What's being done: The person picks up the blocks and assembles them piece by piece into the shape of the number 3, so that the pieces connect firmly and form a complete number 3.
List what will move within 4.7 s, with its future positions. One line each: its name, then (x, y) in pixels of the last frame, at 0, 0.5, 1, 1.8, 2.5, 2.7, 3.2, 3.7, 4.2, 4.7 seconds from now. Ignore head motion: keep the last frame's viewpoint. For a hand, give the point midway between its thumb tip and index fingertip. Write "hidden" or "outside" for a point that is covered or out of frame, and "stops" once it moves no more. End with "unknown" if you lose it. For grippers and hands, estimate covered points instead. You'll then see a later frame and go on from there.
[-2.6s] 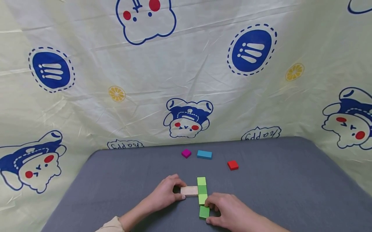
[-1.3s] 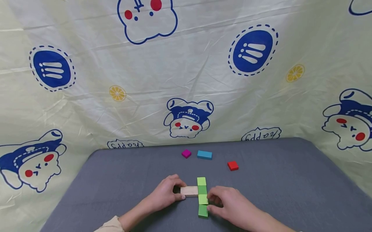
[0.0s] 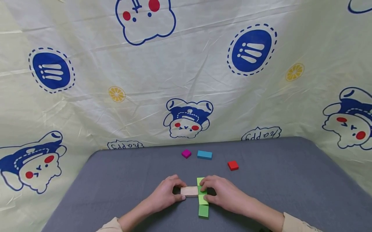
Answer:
large red rectangular block: hidden hidden hidden hidden hidden hidden hidden hidden (199, 226) (191, 223)
left hand: (193, 191) (194, 191) (194, 191) (205, 210) outside outside outside outside (201, 223) (193, 223)

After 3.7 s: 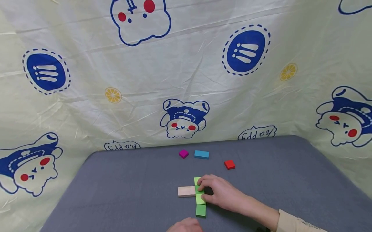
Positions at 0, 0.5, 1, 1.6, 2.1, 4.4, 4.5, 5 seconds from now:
large red rectangular block: hidden (196, 224) (188, 222) stops
red square block: hidden hidden hidden hidden hidden (178, 227) (175, 226) (168, 218)
left hand: outside (198, 222) (190, 222) (190, 223) (191, 222) (186, 226) (184, 224) (177, 219)

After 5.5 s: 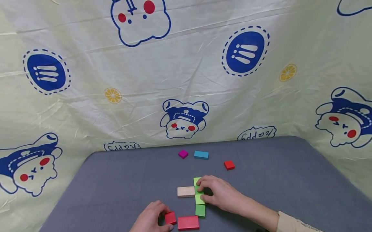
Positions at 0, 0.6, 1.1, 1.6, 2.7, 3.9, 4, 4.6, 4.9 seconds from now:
left hand: (179, 220) (181, 219) (181, 219) (178, 209) (188, 189) stops
right hand: (205, 194) (205, 194) (205, 194) (205, 194) (205, 194) (204, 192) (204, 190) (222, 177) (230, 171)

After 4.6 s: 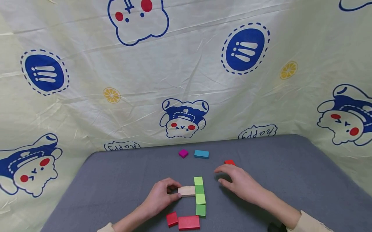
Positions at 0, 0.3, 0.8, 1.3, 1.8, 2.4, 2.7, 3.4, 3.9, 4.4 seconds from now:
orange-red square block: (230, 162) (230, 163) (230, 164) (229, 164) (221, 166) (209, 167) (205, 168) (199, 170) stops
right hand: (222, 176) (230, 170) (235, 164) (235, 163) (227, 164) (215, 166) (211, 167) (205, 170) stops

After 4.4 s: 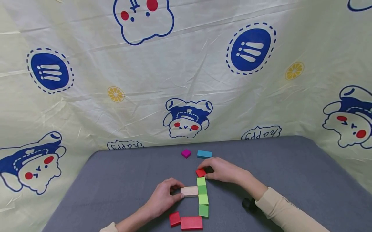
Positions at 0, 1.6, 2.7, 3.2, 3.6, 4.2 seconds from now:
right hand: (207, 172) (207, 193) stops

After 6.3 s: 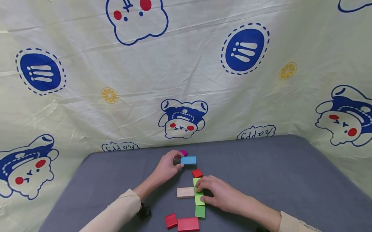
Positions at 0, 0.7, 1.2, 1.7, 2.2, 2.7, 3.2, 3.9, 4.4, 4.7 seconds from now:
blue rectangular block: (188, 160) (187, 168) stops
magenta square block: (184, 153) (184, 153) (184, 153) (184, 153) (184, 153) (183, 154) (182, 154) (176, 153) (171, 161) (171, 167)
left hand: (190, 160) (189, 167) (189, 168) (188, 168) (185, 160) (188, 154) (189, 154) (183, 153) (179, 161) (179, 167)

